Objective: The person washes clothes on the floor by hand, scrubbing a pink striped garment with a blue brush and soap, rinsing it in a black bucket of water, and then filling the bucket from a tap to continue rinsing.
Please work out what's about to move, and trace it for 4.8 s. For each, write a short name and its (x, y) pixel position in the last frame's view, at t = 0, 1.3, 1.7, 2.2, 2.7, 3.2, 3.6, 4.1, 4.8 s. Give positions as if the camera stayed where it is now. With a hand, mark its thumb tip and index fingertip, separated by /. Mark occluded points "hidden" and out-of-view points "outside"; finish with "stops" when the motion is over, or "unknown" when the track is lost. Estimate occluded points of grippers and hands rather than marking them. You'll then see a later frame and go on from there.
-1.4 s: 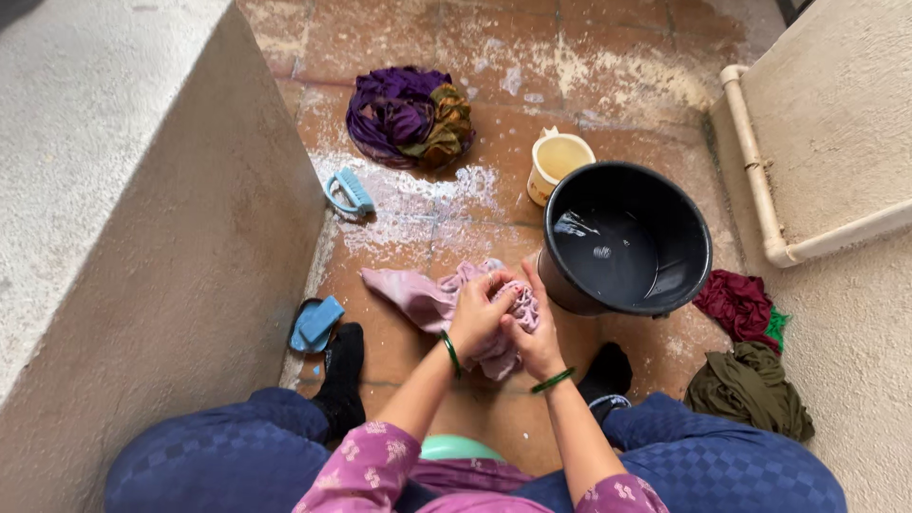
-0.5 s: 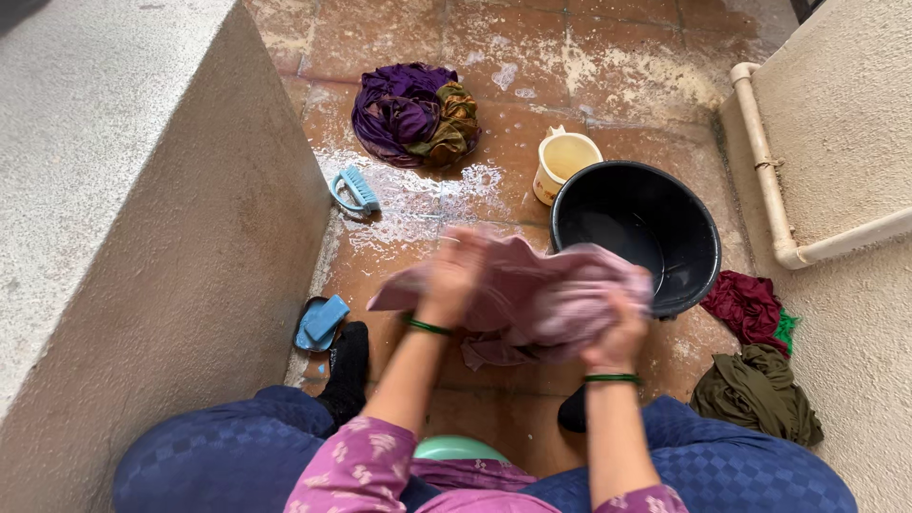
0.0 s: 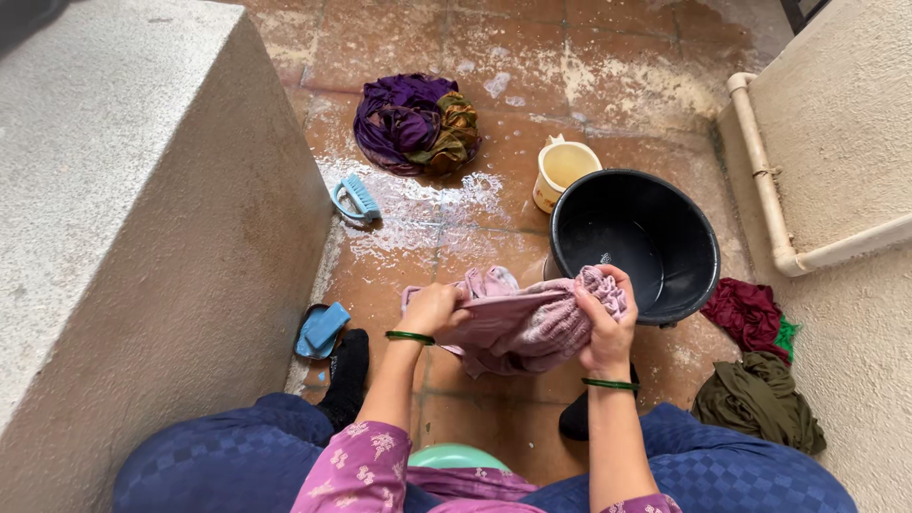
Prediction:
pink striped garment: (520, 321) (567, 285) (456, 222) (453, 273) (463, 277) (454, 287) (455, 286) (480, 25) (462, 131)
left hand: (480, 313)/(470, 303) (447, 178)/(500, 183) (439, 243)/(470, 245) (458, 296)/(481, 306) (475, 292)/(496, 289) (467, 333)/(429, 317) (468, 307)/(440, 290) (467, 94)/(422, 45) (448, 110)/(404, 76)
right hand: (573, 292)/(590, 264) (656, 370)/(675, 335) (501, 326)/(503, 304) (508, 299)/(505, 285) (466, 335)/(479, 319) (460, 320)/(470, 318) (468, 306)/(499, 267) (472, 110)/(541, 39) (479, 98)/(492, 59)

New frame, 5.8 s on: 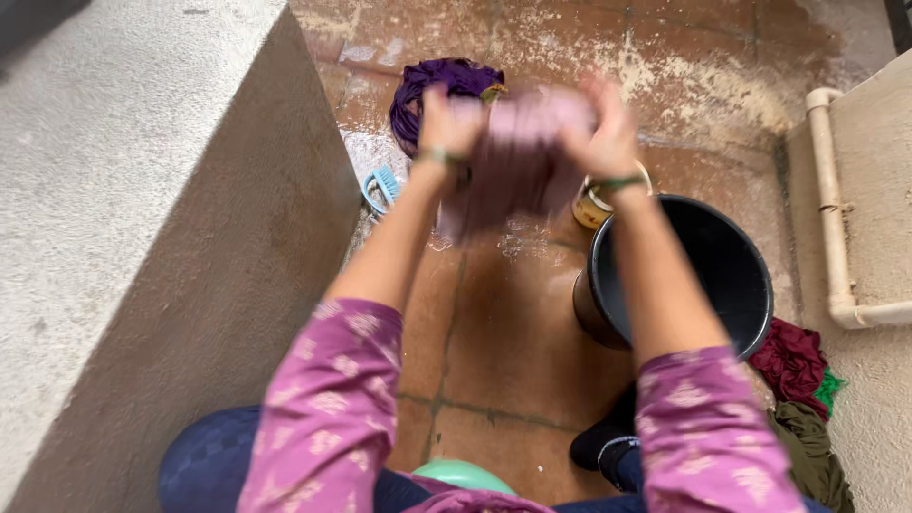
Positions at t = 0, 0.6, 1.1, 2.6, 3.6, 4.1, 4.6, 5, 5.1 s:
pink striped garment: (516, 157) (485, 242) (480, 269) (478, 267) (484, 269) (488, 260) (491, 322) (489, 311) (489, 310)
cream plastic mug: (598, 202) (598, 202) (615, 175) (666, 275) (570, 216) (582, 207) stops
left hand: (480, 121)/(454, 104) (479, 307)/(448, 281) (504, 328)/(458, 282) (502, 322)/(457, 280) (451, 255)/(450, 254) (479, 208)/(452, 198) (491, 257)/(483, 256) (493, 267)/(472, 253) (494, 321)/(480, 299)
right hand: (564, 124)/(595, 73) (519, 315)/(520, 298) (570, 208)/(594, 197) (659, 291)/(681, 287) (547, 234)/(556, 226) (488, 223)/(509, 201) (493, 263)/(498, 264) (495, 267)/(494, 256) (495, 296)/(496, 290)

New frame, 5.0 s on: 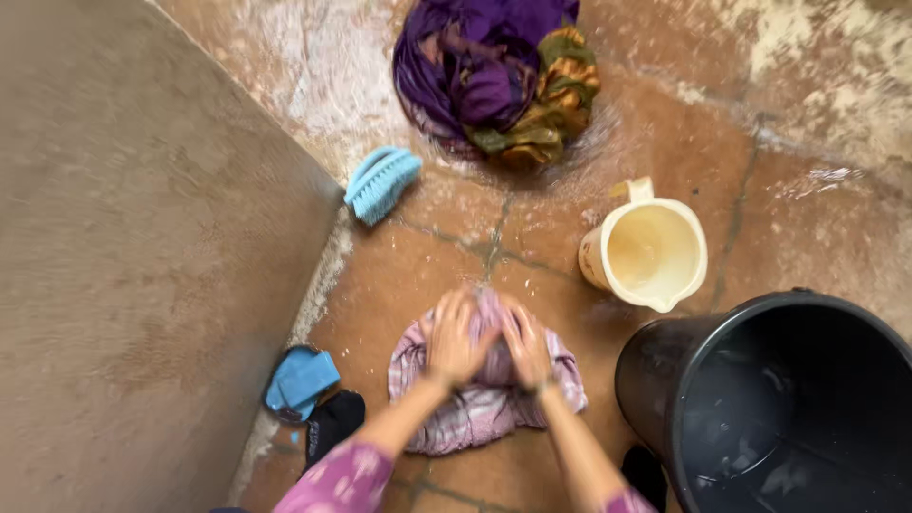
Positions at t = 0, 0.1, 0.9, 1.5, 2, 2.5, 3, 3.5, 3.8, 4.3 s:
pink striped garment: (487, 378) (487, 379) (487, 394) (488, 392) (486, 346) (490, 358) (541, 247) (589, 250) (624, 172) (466, 329)
left hand: (500, 333)/(474, 301) (489, 407)/(475, 373) (456, 341)/(465, 347) (409, 379)/(425, 366) (444, 377)/(441, 359) (492, 426)/(481, 380) (447, 386)/(479, 369) (487, 376)/(555, 322) (478, 318)/(536, 266) (422, 356)/(420, 350)
right hand: (503, 326)/(505, 304) (495, 388)/(498, 372) (541, 340)/(517, 332) (604, 418)/(585, 402) (497, 400)/(477, 394) (496, 385)/(486, 364) (461, 377)/(491, 365) (609, 320)/(652, 272) (565, 396)/(670, 406) (563, 313)/(600, 279)

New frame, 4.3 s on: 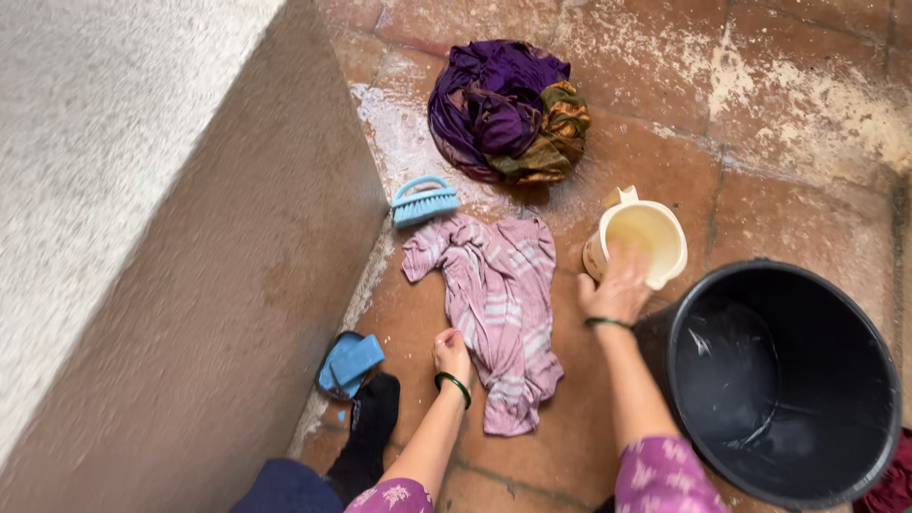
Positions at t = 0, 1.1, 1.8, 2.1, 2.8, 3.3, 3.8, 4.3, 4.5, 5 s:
pink striped garment: (494, 306) (496, 307) (474, 312) (487, 283) (500, 306) (508, 337) (508, 324) (517, 325) (522, 341) (524, 343)
cream plastic mug: (637, 242) (780, 358) (749, 358) (569, 341) (634, 272) stops
left hand: (457, 328)/(453, 327) (529, 340)/(505, 291) (405, 313)/(408, 315) (485, 292)/(476, 285) (442, 238)/(419, 232) (519, 374)/(516, 347) (511, 242)/(505, 237) (521, 280)/(511, 271) (536, 385)/(529, 372) (530, 323)/(521, 330)
right hand: (579, 285)/(609, 253) (839, 326)/(795, 326) (752, 409)/(773, 397) (578, 372)/(588, 358) (535, 248)/(554, 234) (518, 342)/(527, 320) (520, 265)/(527, 268) (529, 287)/(531, 277) (533, 356)/(533, 340) (537, 312)/(537, 318)

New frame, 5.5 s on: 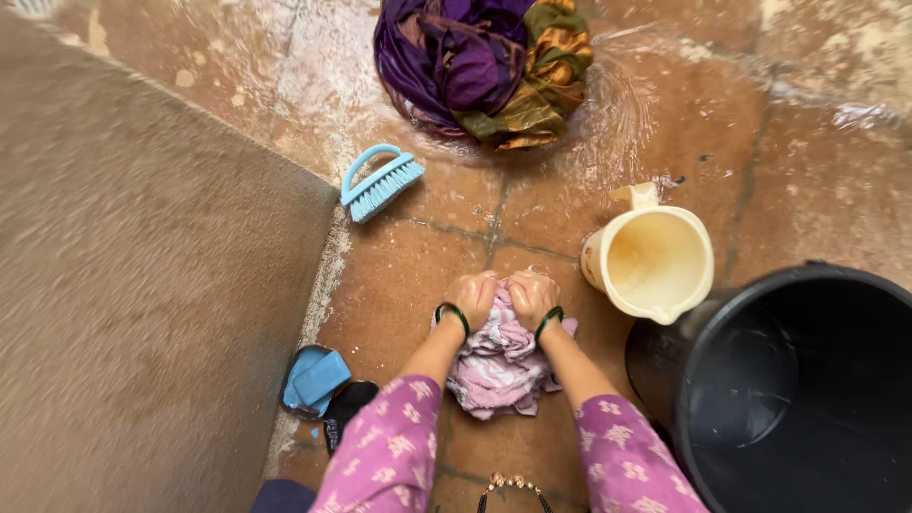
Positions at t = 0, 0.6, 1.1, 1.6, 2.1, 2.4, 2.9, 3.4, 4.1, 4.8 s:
pink striped garment: (503, 356) (490, 460) (499, 508) outside (725, 478) (678, 418) (663, 385) (806, 389) (675, 426) (627, 369)
left hand: (493, 280)/(496, 283) (486, 434)/(455, 403) (495, 490)/(469, 445) outside outside (573, 435)/(574, 433) (501, 345)/(543, 329) (786, 504)/(786, 444) (640, 496)/(649, 420) (609, 366)/(613, 339)
right hand: (512, 284)/(511, 288) (495, 469)/(514, 442) (520, 498)/(533, 489) outside outside (604, 468)/(626, 451) outside outside (643, 490)/(691, 463) (614, 413)/(644, 385)

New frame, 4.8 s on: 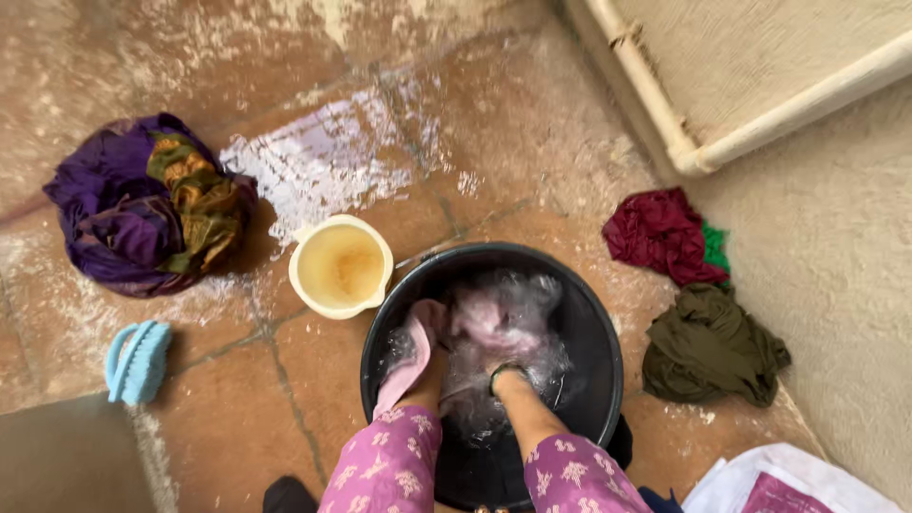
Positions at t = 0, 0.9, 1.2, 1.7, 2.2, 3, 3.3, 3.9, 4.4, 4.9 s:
pink striped garment: (470, 339) (495, 350) (493, 367) (493, 372) (502, 356) (485, 350) (485, 353) (492, 362) (483, 344) (383, 416)
left hand: (458, 347)/(447, 326) (478, 337)/(473, 304) (483, 359)/(476, 330) (477, 349)/(472, 321) (480, 384)/(479, 340) (480, 371)/(472, 327) (474, 413)/(481, 350) (486, 364)/(479, 334) (487, 358)/(472, 310) outside/(283, 480)
right hand: (482, 379)/(487, 341) (492, 338)/(497, 321) (489, 357)/(495, 344) (500, 323)/(500, 307) (500, 385)/(503, 332) (475, 353)/(483, 318) (498, 400)/(499, 348) (487, 383)/(495, 344) (490, 341)/(495, 309) outside/(356, 472)

